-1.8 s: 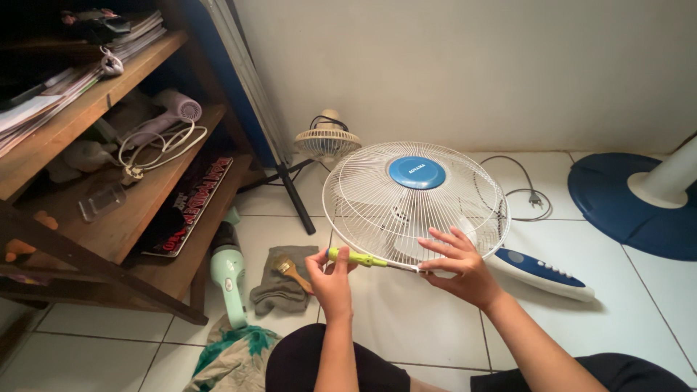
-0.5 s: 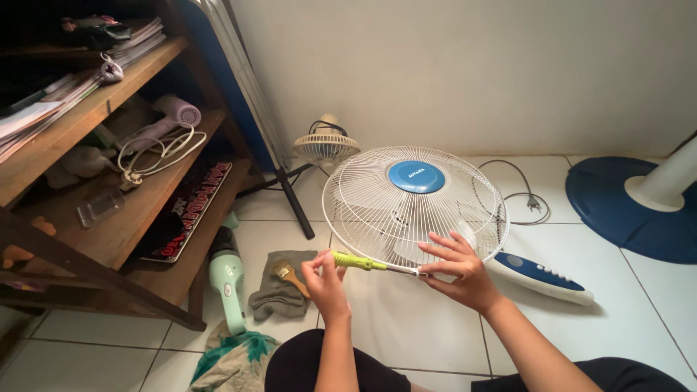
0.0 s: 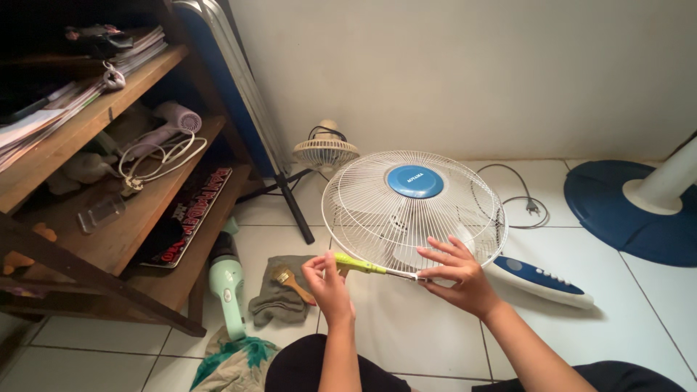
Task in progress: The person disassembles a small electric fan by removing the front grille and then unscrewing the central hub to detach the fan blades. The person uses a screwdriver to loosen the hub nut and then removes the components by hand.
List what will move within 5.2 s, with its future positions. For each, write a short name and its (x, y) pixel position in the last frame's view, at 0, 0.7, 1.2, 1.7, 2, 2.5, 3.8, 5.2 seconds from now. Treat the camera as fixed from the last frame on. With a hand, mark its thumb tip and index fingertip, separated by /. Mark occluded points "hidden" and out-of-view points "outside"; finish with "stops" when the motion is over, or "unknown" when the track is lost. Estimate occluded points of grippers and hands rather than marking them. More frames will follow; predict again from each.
left hand: (327, 253)/(324, 258) (328, 258)/(325, 256) (343, 252)/(328, 251) (339, 255)/(329, 251) (333, 257)/(326, 250) (342, 255)/(328, 251) (337, 252)/(329, 258) (335, 253)/(329, 254)

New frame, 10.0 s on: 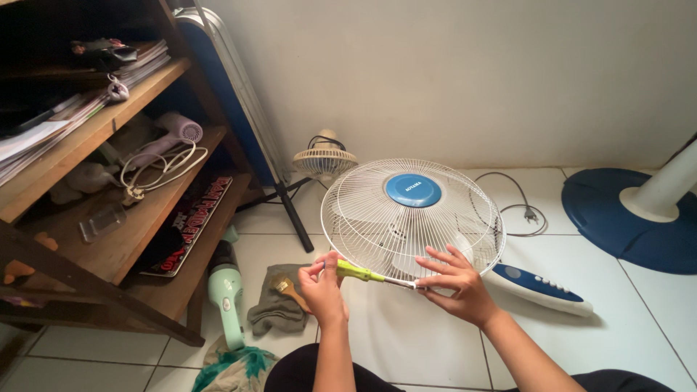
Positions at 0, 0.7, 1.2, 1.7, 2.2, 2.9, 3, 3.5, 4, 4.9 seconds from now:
green-handled screwdriver: (365, 274) (366, 270) (329, 269) (298, 278) (301, 301) hidden hidden hidden hidden hidden
left hand: (330, 257)/(321, 269) (329, 255)/(332, 252) (297, 278)/(302, 278) (289, 289)/(290, 288) (297, 301)/(291, 308) (341, 273)/(332, 261) (356, 267)/(343, 252) (362, 260)/(339, 250) (357, 265)/(333, 249) (345, 266)/(325, 255)
right hand: (423, 293)/(417, 286) (423, 292)/(418, 285) (424, 290)/(421, 281) (427, 290)/(421, 282) (429, 290)/(424, 281) (423, 301)/(416, 289) (421, 302)/(416, 289) (424, 301)/(416, 274) (414, 310)/(418, 256) (414, 296)/(422, 254)

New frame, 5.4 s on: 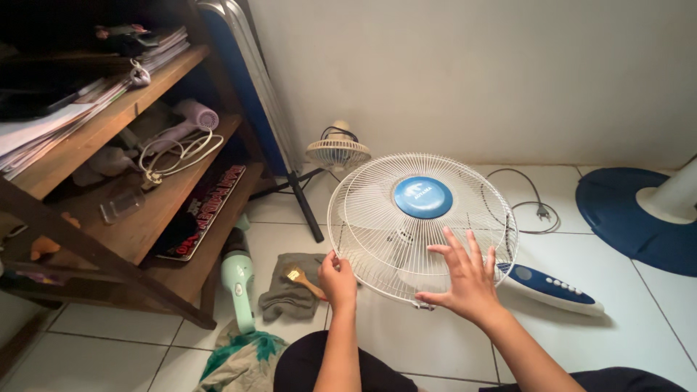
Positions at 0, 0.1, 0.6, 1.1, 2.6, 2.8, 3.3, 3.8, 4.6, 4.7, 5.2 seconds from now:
left hand: (341, 260)/(333, 251) (342, 259)/(333, 251) (346, 260)/(334, 252) (346, 261)/(335, 253) (333, 240)/(332, 243) (333, 243)/(332, 245) (333, 231)/(336, 245) (326, 237)/(321, 244) (359, 232)/(323, 232) stops
right hand: (420, 299)/(431, 247) (420, 300)/(431, 247) (424, 300)/(433, 245) (422, 288)/(455, 262) (428, 294)/(456, 259) (428, 294)/(456, 259) (485, 252)/(504, 243) (500, 253)/(496, 259) (502, 246)/(507, 244) (497, 241)/(509, 242) (474, 243)/(503, 227)

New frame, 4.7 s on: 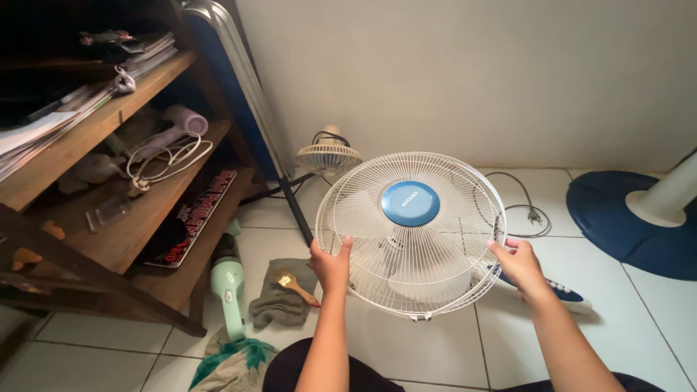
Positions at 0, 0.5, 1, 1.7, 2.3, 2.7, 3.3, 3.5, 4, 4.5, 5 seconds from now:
white plastic grille rim ring: (411, 234) (403, 235) (416, 233) (400, 237) (360, 245) (333, 239) (399, 161) (419, 188) (440, 185) (449, 196) (456, 198)
left hand: (351, 238)/(313, 238) (350, 240)/(313, 240) (436, 300)/(419, 262) (422, 253)/(415, 243) (389, 249)/(383, 240) (383, 247)/(374, 234) (426, 266)/(443, 247) (428, 270)/(450, 254) (427, 272)/(452, 261) (421, 258)/(431, 248) (434, 258)/(435, 248)
right hand: (489, 243)/(501, 243) (466, 245)/(495, 228) (465, 247)/(489, 229) (432, 260)/(448, 230) (406, 289)/(417, 247) (415, 277)/(419, 247) (469, 244)/(462, 230) (468, 246)/(459, 233) (473, 247)/(467, 236) (463, 262)/(462, 241) (472, 247)/(459, 249)

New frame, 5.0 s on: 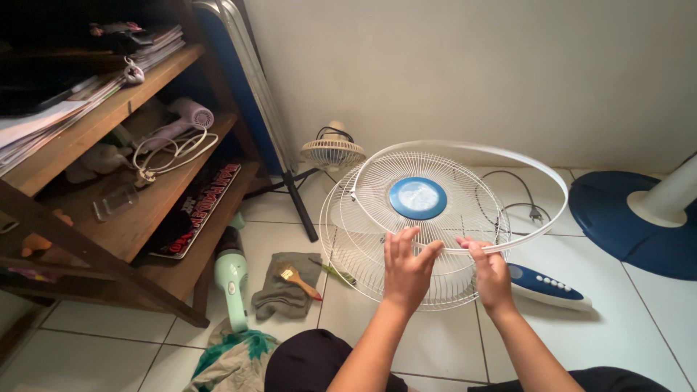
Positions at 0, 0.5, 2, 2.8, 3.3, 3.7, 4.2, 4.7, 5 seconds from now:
white front fan grille with blue badge: (417, 213) (417, 212) (416, 211) (416, 221) (426, 200) (436, 194) (486, 131) (472, 140) (508, 201)
white plastic grille rim ring: (460, 196) (458, 191) (463, 193) (459, 199) (473, 190) (457, 191) (528, 179) (634, 109) (491, 156)
left hand: (436, 255)/(438, 245) (425, 254)/(409, 247) (390, 239)/(376, 233) (390, 239)/(376, 242) (389, 235)/(376, 238) (392, 233)/(379, 238) (408, 231)/(398, 214) (400, 239)/(402, 232) (381, 237)/(364, 222)
right hand: (475, 245)/(462, 247) (481, 244)/(472, 242) (487, 244)/(483, 237) (501, 250)/(496, 244) (528, 240)/(535, 231) (542, 216)/(533, 211) (602, 162)/(612, 154) (508, 173)/(519, 152) (464, 224)/(472, 212)

